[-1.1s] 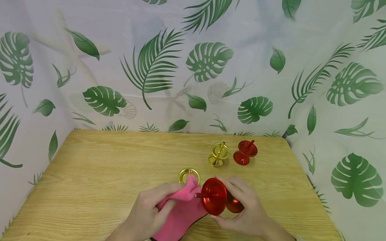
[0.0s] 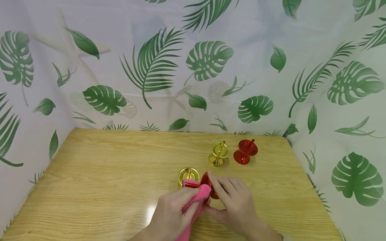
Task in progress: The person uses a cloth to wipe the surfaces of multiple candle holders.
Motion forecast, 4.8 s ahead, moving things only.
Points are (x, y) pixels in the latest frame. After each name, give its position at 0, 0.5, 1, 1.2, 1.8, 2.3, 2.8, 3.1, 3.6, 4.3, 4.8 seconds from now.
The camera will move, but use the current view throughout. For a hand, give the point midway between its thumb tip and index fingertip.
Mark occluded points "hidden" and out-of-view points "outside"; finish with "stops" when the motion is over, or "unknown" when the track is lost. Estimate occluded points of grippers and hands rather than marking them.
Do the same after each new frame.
pink cloth: (193, 203) (189, 207) (189, 205) (192, 200) (188, 196) (191, 197) (187, 205) (187, 207) (193, 204) (196, 208) (193, 204)
red candle holder: (213, 189) (216, 195) (214, 196) (214, 196) (217, 201) (214, 198) (217, 192) (220, 185) (218, 186) stops
left hand: (210, 190) (200, 191) (202, 192) (207, 196) (206, 199) (206, 195) (199, 190) (197, 192) (202, 191) (204, 190) (200, 191)
right hand: (210, 182) (209, 184) (208, 185) (206, 186) (209, 192) (212, 185) (216, 185) (220, 179) (218, 180) stops

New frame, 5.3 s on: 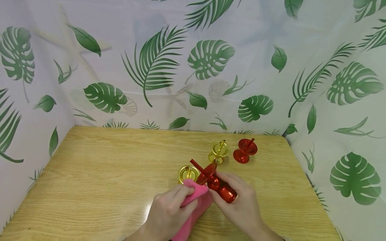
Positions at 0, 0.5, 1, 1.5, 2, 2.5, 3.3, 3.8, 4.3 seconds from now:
pink cloth: (194, 206) (177, 206) (162, 193) (166, 187) (185, 192) (195, 190) (196, 199) (197, 199) (190, 194)
red candle holder: (215, 183) (222, 185) (216, 192) (211, 198) (208, 203) (211, 203) (212, 211) (212, 214) (215, 208)
left hand: (200, 188) (183, 183) (172, 172) (180, 172) (200, 185) (202, 196) (206, 200) (205, 202) (205, 207)
right hand: (216, 177) (221, 179) (216, 185) (212, 191) (210, 197) (212, 198) (213, 204) (212, 207) (212, 204)

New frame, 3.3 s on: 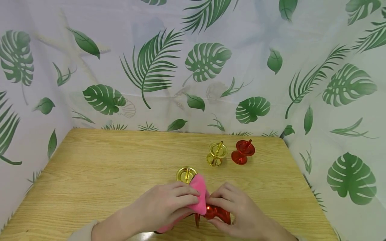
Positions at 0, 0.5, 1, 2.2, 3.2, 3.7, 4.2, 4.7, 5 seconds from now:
pink cloth: (193, 199) (194, 200) (188, 194) (170, 206) (182, 198) (191, 203) (192, 200) stops
red candle holder: (209, 211) (209, 214) (212, 208) (218, 195) (205, 188) (209, 186) (210, 184) (210, 188) (212, 184)
left hand: (203, 200) (202, 203) (202, 207) (186, 178) (195, 175) (202, 181) (204, 185) stops
right hand: (210, 204) (209, 207) (209, 204) (220, 189) (210, 180) (214, 179) stops

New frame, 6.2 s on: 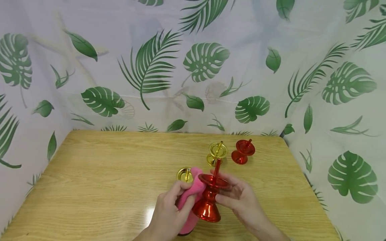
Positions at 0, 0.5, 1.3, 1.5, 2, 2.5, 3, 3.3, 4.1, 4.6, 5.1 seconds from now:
pink cloth: (191, 201) (193, 200) (192, 203) (191, 203) (193, 202) (193, 203) (168, 202) (144, 196) (133, 186) stops
red candle holder: (210, 194) (214, 188) (213, 194) (212, 195) (214, 190) (214, 192) (214, 178) (206, 159) (187, 149) stops
left hand: (201, 187) (204, 189) (203, 186) (202, 187) (204, 188) (202, 188) (173, 182) (149, 174) (138, 165) stops
right hand: (217, 177) (217, 178) (220, 177) (220, 179) (219, 175) (219, 177) (221, 167) (215, 152) (196, 143) (194, 146) (197, 146)

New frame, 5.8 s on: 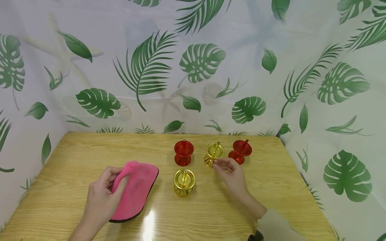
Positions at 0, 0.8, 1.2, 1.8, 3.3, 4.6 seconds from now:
pink cloth: (133, 191) (135, 191) (134, 191) (135, 190) (147, 187) (191, 190)
gold candle holder: (213, 155) (214, 155) (214, 155) (213, 155) (223, 170) (209, 198)
left hand: (140, 169) (142, 170) (141, 170) (141, 169) (153, 168) (202, 192)
right hand: (220, 160) (219, 152) (219, 150) (217, 149) (220, 164) (205, 188)

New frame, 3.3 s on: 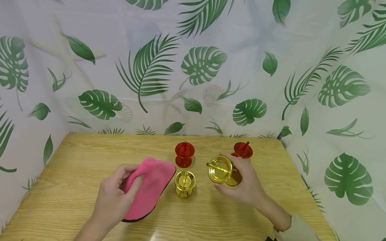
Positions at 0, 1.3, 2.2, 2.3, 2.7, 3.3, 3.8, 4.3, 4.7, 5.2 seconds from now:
pink cloth: (148, 188) (192, 191) (186, 203) (186, 203) (192, 199) (193, 199) (194, 199) (194, 200) (181, 213) (192, 197)
gold candle holder: (224, 172) (210, 199) (219, 194) (219, 195) (214, 199) (213, 200) (216, 205) (213, 205) (221, 203) (219, 196)
left hand: (154, 169) (203, 194) (197, 199) (198, 198) (206, 201) (206, 199) (203, 206) (204, 205) (196, 191) (205, 194)
right hand: (221, 165) (206, 190) (215, 187) (214, 187) (206, 192) (205, 192) (209, 198) (208, 198) (214, 194) (213, 184)

